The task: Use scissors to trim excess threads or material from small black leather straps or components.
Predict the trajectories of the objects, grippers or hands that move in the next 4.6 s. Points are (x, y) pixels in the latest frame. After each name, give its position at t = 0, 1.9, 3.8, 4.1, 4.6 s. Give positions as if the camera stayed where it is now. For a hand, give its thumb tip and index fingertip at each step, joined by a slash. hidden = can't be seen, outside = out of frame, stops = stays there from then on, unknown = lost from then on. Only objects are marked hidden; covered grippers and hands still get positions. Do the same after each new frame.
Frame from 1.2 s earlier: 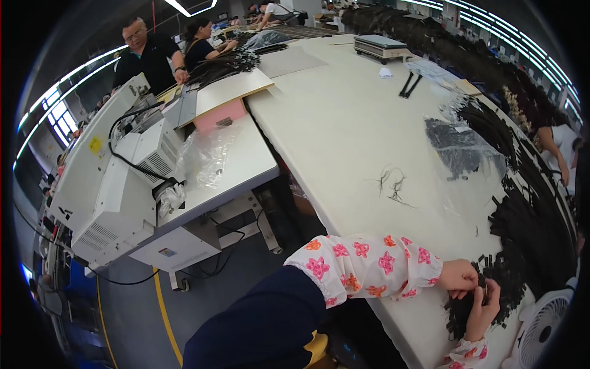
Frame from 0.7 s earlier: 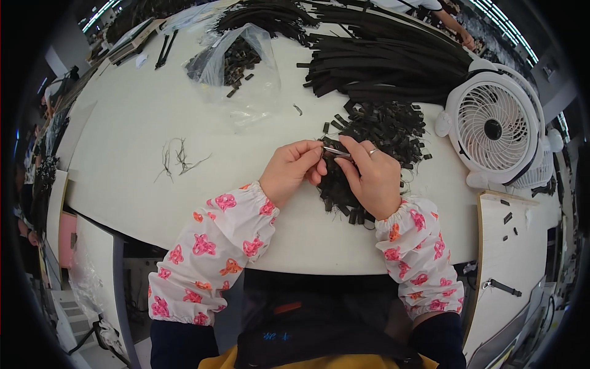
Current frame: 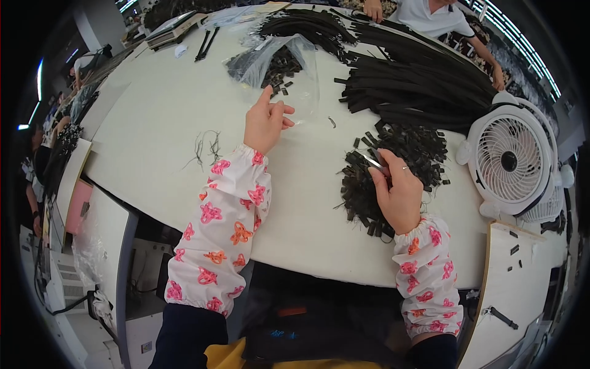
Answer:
metal thread snips: (378, 163) (363, 193) (388, 183) (395, 166) (372, 166)
small black leather loop: hidden (347, 150) (373, 171) (374, 166) (350, 157)
left hand: (293, 108)/(298, 105) (347, 154)/(350, 154) (368, 185)/(373, 186) (364, 181)/(368, 173) (347, 160)/(353, 165)
right hand: (374, 169)/(381, 154) (361, 186)/(359, 177) (380, 182)/(380, 176) (380, 165)/(382, 170) (368, 171)/(378, 152)

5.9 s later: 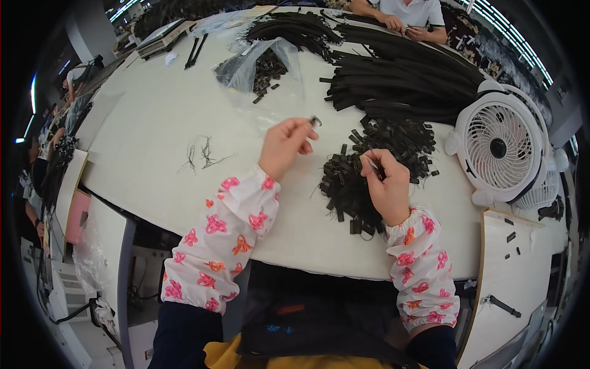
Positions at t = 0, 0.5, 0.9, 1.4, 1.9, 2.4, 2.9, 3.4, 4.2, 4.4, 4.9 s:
metal thread snips: (374, 167) (350, 182) (370, 163) (380, 175) (351, 187) (367, 157) (354, 157) (356, 165) (376, 171) (363, 160) (352, 159)
small black leather loop: hidden (342, 166) (351, 159) (356, 166) (340, 159) (340, 151) (342, 152) (350, 162) (359, 167) (346, 160) (341, 150)
left hand: (307, 132)/(313, 132) (331, 172)/(339, 163) (340, 175)/(341, 169) (343, 174)/(350, 166) (333, 157)/(335, 156) (336, 151)/(337, 153) (339, 152)/(339, 154) (346, 164)/(346, 165) (351, 174)/(355, 162) (342, 164)/(345, 157) (336, 155)/(345, 159)
right hand: (360, 166)/(363, 159) (351, 178)/(349, 168) (362, 165)/(363, 158) (366, 172)/(368, 170) (354, 183)/(350, 174) (357, 165)/(369, 144) (356, 162)/(361, 143) (360, 168)/(359, 150) (362, 164)/(366, 173) (354, 157)/(356, 168) (355, 163)/(361, 146)

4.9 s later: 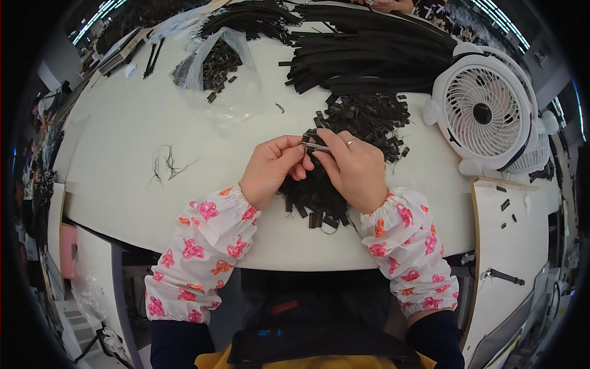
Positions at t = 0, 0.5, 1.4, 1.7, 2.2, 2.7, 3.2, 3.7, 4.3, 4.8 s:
metal thread snips: (319, 148) (333, 136) (344, 157) (338, 162) (317, 181) (328, 149) (319, 150) (333, 159) (332, 143) (317, 147)
small black leather loop: hidden hidden (312, 163) (304, 168) (301, 136) (308, 143) (309, 145) (316, 154) (305, 136) (308, 145)
left hand: (301, 145)/(312, 148) (293, 133)/(302, 137) (299, 166)/(304, 155) (296, 168)/(299, 160) (296, 139)/(300, 138) (303, 143)/(305, 147) (307, 148)/(307, 151) (309, 155)/(310, 156) (301, 144)/(310, 144) (305, 148)/(312, 151)
right hand: (323, 151)/(326, 132) (329, 142)/(334, 128) (329, 159)/(331, 143) (331, 161)/(332, 157) (320, 173)/(319, 166) (324, 155)/(331, 129) (324, 155)/(325, 131) (322, 156)/(329, 143) (323, 148)/(336, 132) (323, 151)/(322, 133)

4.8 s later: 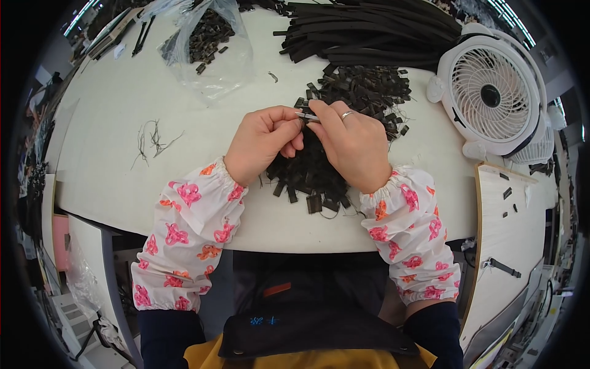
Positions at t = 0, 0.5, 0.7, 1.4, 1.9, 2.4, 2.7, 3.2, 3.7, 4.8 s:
metal thread snips: (312, 118) (325, 112) (313, 145) (319, 153) (320, 150) (318, 149) (304, 153) (368, 108) (364, 115) (358, 122)
small black leather loop: hidden (264, 144) (266, 143) (297, 140) (283, 113) (293, 112) (285, 105) (306, 108) (309, 106) (314, 110)
left hand: (298, 120)/(306, 123) (213, 78)/(214, 68) (260, 136)/(261, 127) (286, 143)/(291, 131) (278, 120)/(277, 116) (288, 118)/(289, 114) (286, 111)/(290, 108) (306, 112)/(308, 110) (311, 108)/(311, 106) (314, 113)/(312, 109)
right hand: (318, 123)/(317, 103) (318, 120)/(328, 99) (303, 151)/(313, 124) (312, 151)/(311, 145) (320, 147)/(320, 141) (318, 146)/(314, 139) (309, 153)/(301, 138) (358, 107)/(347, 96) (353, 109)/(348, 110) (342, 123)/(344, 119)

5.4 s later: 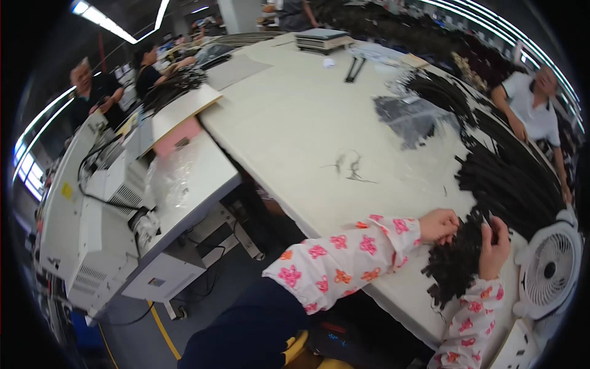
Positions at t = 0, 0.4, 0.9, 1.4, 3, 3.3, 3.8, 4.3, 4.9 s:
metal thread snips: (490, 224) (463, 231) (459, 230) (460, 241) (475, 230) (443, 252) (451, 249) (453, 249) (445, 250)
small black leather loop: (459, 224) (452, 220) (451, 223) (450, 234) hidden hidden hidden hidden hidden
small black leather loop: hidden hidden hidden hidden hidden (440, 234) (442, 241) (443, 243) (453, 217)
left hand: (454, 226)/(455, 225) (450, 222)/(449, 223) (449, 224)/(448, 225) (447, 233)/(447, 236) (429, 177)/(433, 175) (438, 228)/(442, 225) (438, 241)/(444, 234) (435, 245)/(435, 243) (451, 216)/(450, 220)
right hand: (484, 227)/(491, 220) (464, 239)/(474, 225) (459, 236)/(470, 222) (454, 240)/(459, 239) (468, 234)/(479, 229) (439, 255)/(449, 250) (444, 248)/(445, 248) (448, 250)/(452, 247) (446, 251)/(452, 245)

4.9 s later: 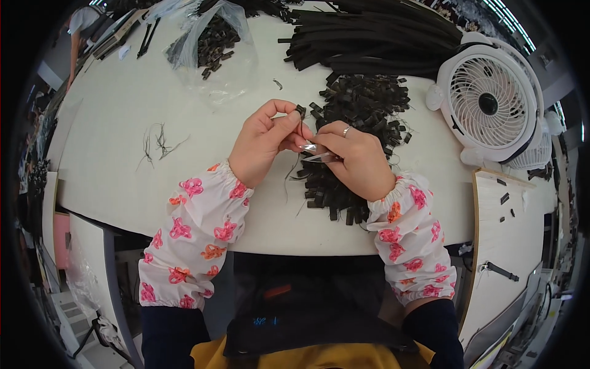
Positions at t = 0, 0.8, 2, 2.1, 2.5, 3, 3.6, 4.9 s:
metal thread snips: (319, 154) (335, 143) (325, 123) (324, 122) (317, 123) (323, 140) (333, 110) (329, 129)
small black leather loop: (301, 111) (308, 143) (301, 116) (301, 116) (304, 120) (308, 135) (301, 108) (266, 86)
left hand: (295, 112)/(300, 115) (300, 145)/(300, 141) (296, 117)/(297, 118) (297, 118)/(297, 119) (300, 122)/(302, 124) (306, 138)/(308, 138) (293, 114)/(303, 115) (256, 97)/(258, 85)
right hand: (322, 153)/(323, 143) (317, 145)/(323, 140) (327, 128)/(332, 109) (326, 128)/(330, 109) (323, 128)/(327, 110) (320, 141)/(312, 124) (323, 118)/(334, 97) (321, 132)/(327, 115)

